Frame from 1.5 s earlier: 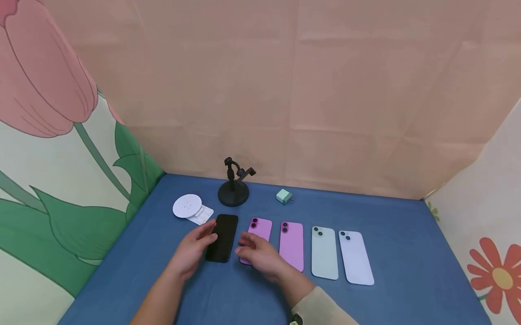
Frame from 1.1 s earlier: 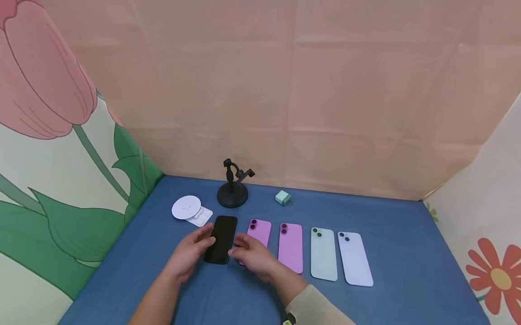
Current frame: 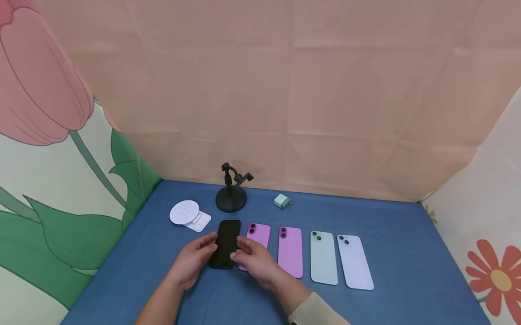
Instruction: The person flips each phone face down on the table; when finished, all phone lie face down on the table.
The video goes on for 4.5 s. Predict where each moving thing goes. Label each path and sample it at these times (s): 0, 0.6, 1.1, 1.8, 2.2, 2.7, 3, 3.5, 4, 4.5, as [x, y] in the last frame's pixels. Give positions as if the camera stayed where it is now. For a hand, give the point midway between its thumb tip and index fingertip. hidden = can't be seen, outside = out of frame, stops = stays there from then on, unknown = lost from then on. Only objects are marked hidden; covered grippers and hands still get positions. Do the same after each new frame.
left hand: [213, 239] [224, 241] [230, 242] [222, 241] [216, 242] [211, 244] [207, 246] [205, 249] [207, 250] [206, 240]
right hand: [231, 246] [234, 242] [231, 241] [229, 244] [229, 248] [226, 252] [225, 253] [225, 255] [226, 254] [247, 246]

